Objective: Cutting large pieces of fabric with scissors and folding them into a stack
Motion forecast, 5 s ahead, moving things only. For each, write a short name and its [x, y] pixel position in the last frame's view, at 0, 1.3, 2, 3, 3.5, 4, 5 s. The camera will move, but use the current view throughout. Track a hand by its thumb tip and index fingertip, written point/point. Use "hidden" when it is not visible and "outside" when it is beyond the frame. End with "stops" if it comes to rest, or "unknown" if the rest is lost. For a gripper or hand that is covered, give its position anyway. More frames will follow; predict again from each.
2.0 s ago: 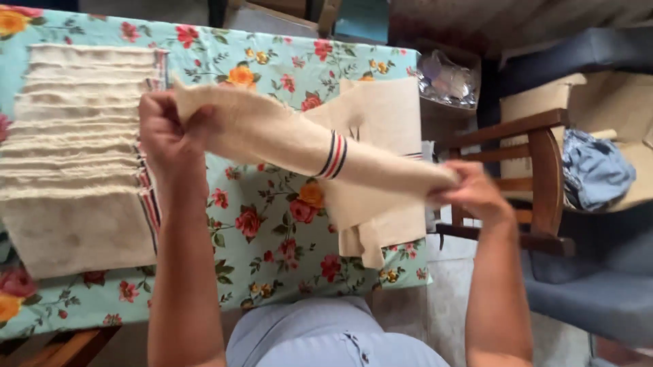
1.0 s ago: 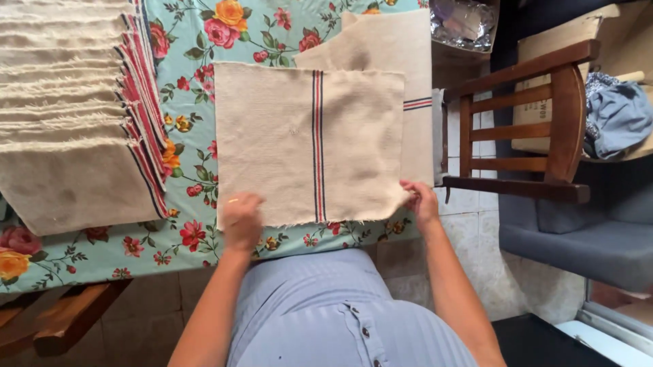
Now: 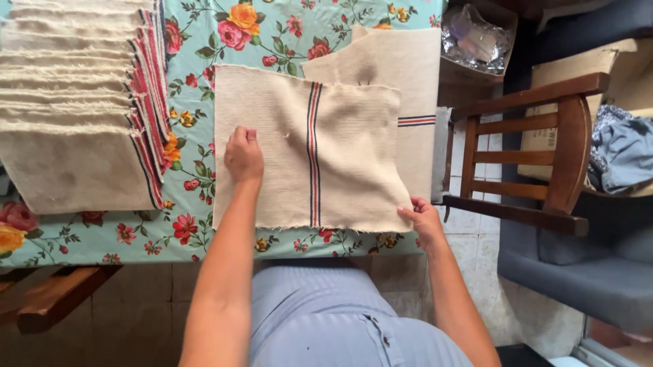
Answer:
small cream striped cloth piece: [309, 151] [299, 156] [288, 162] [236, 160] [241, 156] [243, 162] [248, 147]
left hand: [255, 132]/[254, 137] [314, 166]/[300, 139] [357, 180]/[355, 160] [223, 158]/[214, 141] [223, 214]/[219, 207] [213, 220]/[211, 216] [259, 159]/[245, 131]
right hand: [396, 208]/[404, 198] [392, 186]/[402, 172] [370, 201]/[367, 161] [232, 218]/[235, 186] [288, 232]/[290, 219] [313, 236]/[306, 232] [265, 162]/[273, 132]

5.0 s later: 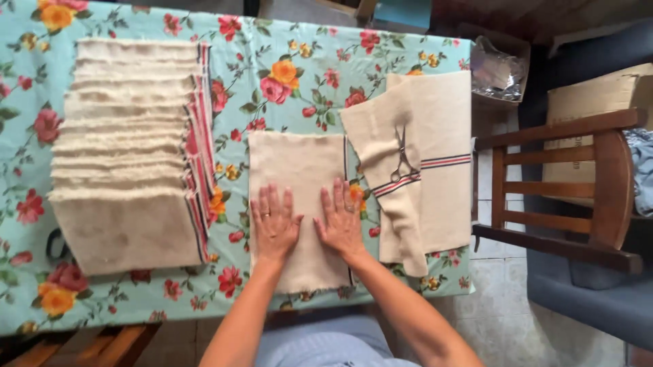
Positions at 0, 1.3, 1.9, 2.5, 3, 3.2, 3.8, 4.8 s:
small cream striped cloth piece: [300, 209] [300, 209] [300, 209] [300, 209] [300, 209] [300, 209] [300, 209] [297, 250]
large cream striped fabric: [416, 165] [416, 165] [416, 165] [417, 165] [425, 165] [419, 152] [391, 146] [366, 144]
metal scissors: [403, 157] [403, 157] [403, 157] [410, 155] [435, 164] [446, 160] [431, 149] [391, 187]
left hand: [305, 213]/[291, 187] [299, 239]/[292, 215] [352, 208]/[352, 213] [386, 193]/[377, 194] [358, 185]/[368, 167] [311, 157]/[315, 137] [298, 183]/[292, 185] [263, 152]/[258, 156]
right hand: [311, 216]/[319, 187] [314, 248]/[319, 218] [393, 246]/[416, 218] [399, 176]/[413, 161] [416, 180]/[417, 171] [427, 176]/[429, 168] [415, 167]/[419, 148] [326, 284]/[332, 244]

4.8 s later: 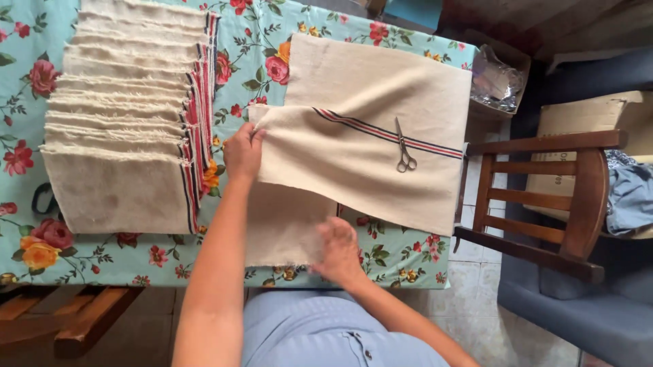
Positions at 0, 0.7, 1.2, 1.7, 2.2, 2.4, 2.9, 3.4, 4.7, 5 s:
small cream striped cloth piece: [289, 226] [296, 232] [288, 235] [307, 166] [315, 168] [308, 185] [310, 191] [314, 193] [314, 186] [317, 194]
left hand: [264, 129]/[258, 133] [249, 153]/[250, 154] [227, 193]/[217, 192] [235, 188]/[230, 191] [236, 178]/[233, 181] [239, 213]/[229, 213] [241, 226]/[236, 220] [248, 219]/[237, 217] [238, 198]/[242, 194] [249, 160]/[249, 158]
right hand: [310, 265]/[321, 227] [312, 243]/[320, 225] [317, 206]/[314, 205] [358, 194]/[377, 175] [371, 190]/[391, 159] [368, 207]/[386, 178] [382, 217]/[396, 191] [373, 214]/[390, 207] [392, 216]/[400, 215] [395, 199]/[403, 193]

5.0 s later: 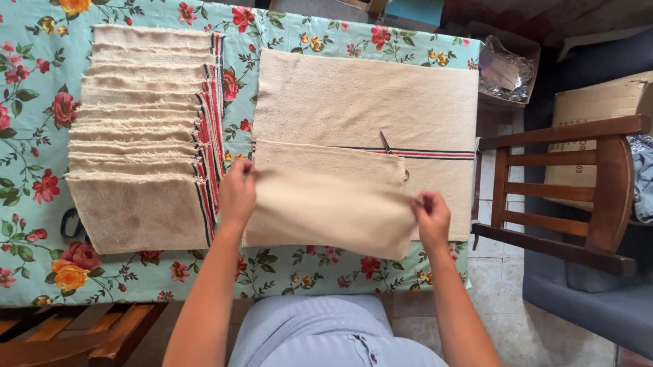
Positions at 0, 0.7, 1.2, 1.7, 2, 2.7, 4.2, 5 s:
small cream striped cloth piece: [329, 204] [329, 192] [330, 192] [336, 254] [327, 215] [323, 195] stops
left hand: [260, 173]/[259, 171] [263, 143]/[259, 141] [266, 152]/[264, 147] [236, 241]/[254, 232] [248, 178]/[259, 172] [258, 157]/[242, 140] [249, 202]/[244, 207] [306, 202]/[302, 180]
right hand: [408, 201]/[415, 195] [401, 166]/[411, 159] [393, 168]/[401, 163] [426, 242]/[424, 237] [403, 179]/[403, 175] [385, 182]/[398, 168] [391, 200]/[392, 203] [405, 183]/[399, 173]

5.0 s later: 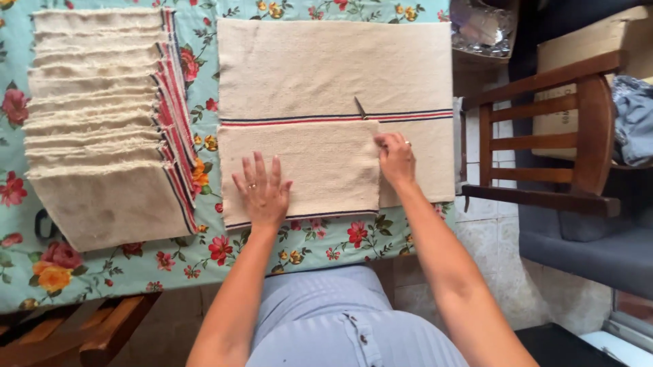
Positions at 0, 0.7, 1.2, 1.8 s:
metal scissors: [363, 114] [403, 132] [420, 151] [417, 167]
left hand: [283, 177]/[275, 154] [284, 152]/[258, 128] [376, 220]/[379, 197] [389, 212]/[387, 179]
right hand: [384, 148]/[376, 139] [393, 150]/[417, 136] [427, 169]/[429, 155] [421, 188]/[425, 174]

